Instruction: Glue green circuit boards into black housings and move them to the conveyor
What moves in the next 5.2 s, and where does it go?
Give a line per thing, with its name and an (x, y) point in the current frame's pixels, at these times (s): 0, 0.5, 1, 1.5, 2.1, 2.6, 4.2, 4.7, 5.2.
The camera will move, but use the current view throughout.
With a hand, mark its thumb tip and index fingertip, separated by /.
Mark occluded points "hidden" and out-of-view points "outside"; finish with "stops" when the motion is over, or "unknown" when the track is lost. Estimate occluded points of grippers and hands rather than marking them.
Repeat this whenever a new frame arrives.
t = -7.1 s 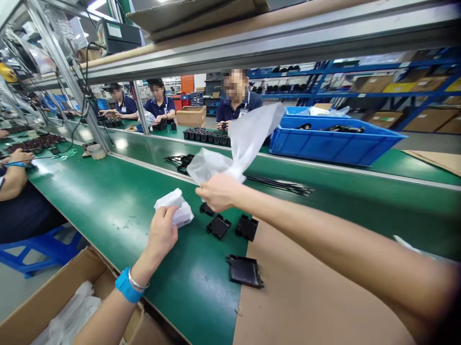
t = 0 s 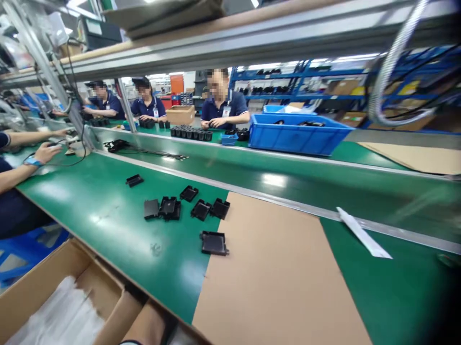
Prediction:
black plastic housing: (220, 208) (220, 208) (218, 211) (211, 219) (207, 222) (207, 222) (268, 243) hidden hidden
black plastic housing: (201, 210) (201, 210) (201, 210) (202, 207) (206, 208) (208, 207) (256, 228) hidden hidden
black plastic housing: (189, 194) (189, 194) (189, 194) (189, 194) (189, 194) (192, 191) (277, 224) hidden hidden
black plastic housing: (168, 205) (168, 205) (168, 205) (163, 205) (175, 192) (184, 184) (277, 218) hidden hidden

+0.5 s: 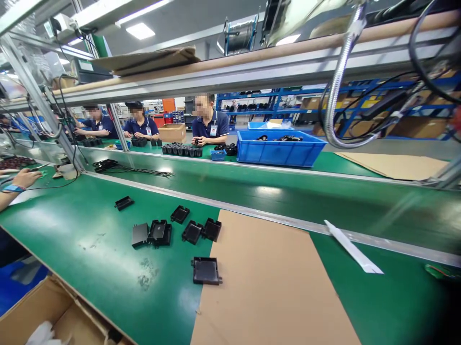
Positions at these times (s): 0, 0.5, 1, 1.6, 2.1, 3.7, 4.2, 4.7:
black plastic housing: (211, 229) (210, 231) (203, 240) (198, 245) (198, 246) (261, 265) hidden hidden
black plastic housing: (192, 232) (192, 232) (193, 228) (196, 228) (199, 228) (248, 247) hidden hidden
black plastic housing: (180, 215) (180, 215) (180, 215) (180, 215) (182, 211) (266, 244) hidden hidden
black plastic housing: (158, 230) (158, 230) (152, 228) (164, 214) (174, 204) (266, 237) hidden hidden

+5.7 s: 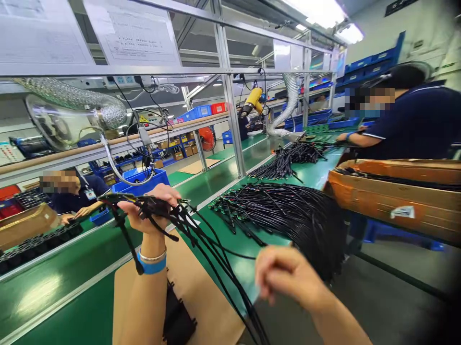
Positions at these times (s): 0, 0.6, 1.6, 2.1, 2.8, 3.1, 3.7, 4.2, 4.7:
round green circuit board with cables: hidden hidden (136, 227) (131, 243) (126, 257) (151, 267) (148, 255) (152, 256) (147, 256)
round green circuit board with cables: hidden hidden (124, 234) (121, 248) (135, 276) (161, 287) (158, 284) stops
round green circuit board with cables: hidden hidden (106, 243) (103, 254) (137, 296) (163, 303) (157, 295) stops
round green circuit board with cables: hidden hidden (82, 255) (80, 260) (138, 320) (163, 320) (156, 304) stops
round green circuit board with cables: hidden hidden (57, 263) (59, 269) outside outside hidden hidden hidden
left hand: (119, 206)/(168, 198) (89, 229)/(143, 215) (138, 233)/(166, 226) (112, 307)/(136, 266) (107, 339)/(111, 309) (136, 335)/(139, 301) (129, 273)/(130, 277) (131, 274)/(132, 279) (142, 295)/(143, 297)
right hand: (259, 273)/(256, 284) (182, 344)/(199, 247) (132, 198)/(149, 201) (132, 211)/(147, 212) (191, 208)/(204, 206) (179, 261)/(173, 245) (159, 248)/(161, 248) (164, 249)/(166, 253) (158, 284)/(156, 277)

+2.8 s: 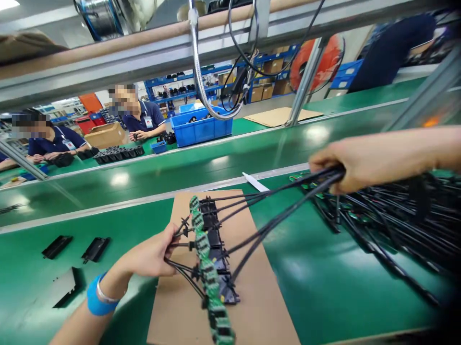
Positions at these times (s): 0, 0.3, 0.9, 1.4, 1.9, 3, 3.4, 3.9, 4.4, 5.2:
round green circuit board with cables: (194, 205) (216, 222) (207, 203) stops
round green circuit board with cables: (198, 223) (221, 242) (217, 238) (217, 238) (218, 238) (209, 220) stops
round green circuit board with cables: (203, 247) (226, 263) (221, 252) (221, 252) (221, 252) (218, 245) (212, 237) stops
round green circuit board with cables: (210, 280) (231, 287) (224, 268) (224, 268) (224, 268) (224, 268) (224, 268) (224, 268) (227, 282) (210, 263)
round green circuit board with cables: (220, 326) (242, 327) hidden hidden hidden hidden (243, 344) stops
left hand: (176, 269)/(179, 245) (197, 273)/(200, 246) (187, 211)/(187, 214) (189, 212)/(188, 216) (202, 240)/(201, 240) (197, 237)/(198, 240) (189, 233)/(188, 240) (191, 235)/(190, 239) (202, 271)/(202, 264) (183, 258)/(184, 263)
right hand: (304, 180)/(326, 184) (252, 233)/(241, 209) (220, 202)/(222, 204) (225, 205)/(226, 209) (221, 241)/(220, 234) (223, 253)/(226, 243) (229, 233)/(227, 236) (228, 233)/(224, 233) (232, 297)/(233, 285) (233, 250)/(237, 259)

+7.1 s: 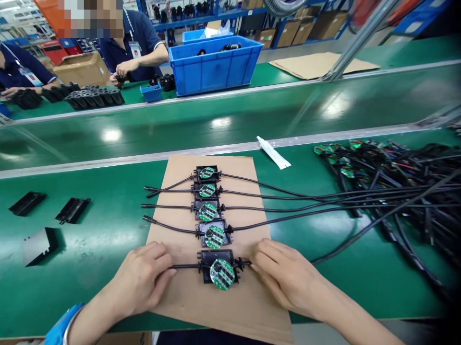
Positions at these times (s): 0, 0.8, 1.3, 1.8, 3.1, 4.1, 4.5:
round green circuit board with cables: (222, 274) (226, 263) (226, 263) hidden hidden hidden hidden
white glue tube: (274, 153) (264, 154) (223, 161) (212, 161) (199, 143) (205, 142) (209, 151)
left hand: (168, 266)/(166, 275) (217, 198)/(217, 199) (218, 180)/(217, 195) (211, 170)/(203, 187) (210, 204)/(212, 186) (211, 205)/(212, 186) (209, 219)/(211, 204)
right hand: (260, 261)/(264, 275) (257, 145)/(266, 152) (219, 175)/(221, 182) (222, 171)/(204, 155) (188, 122)/(196, 142) (196, 120)/(203, 140) (204, 127)/(208, 151)

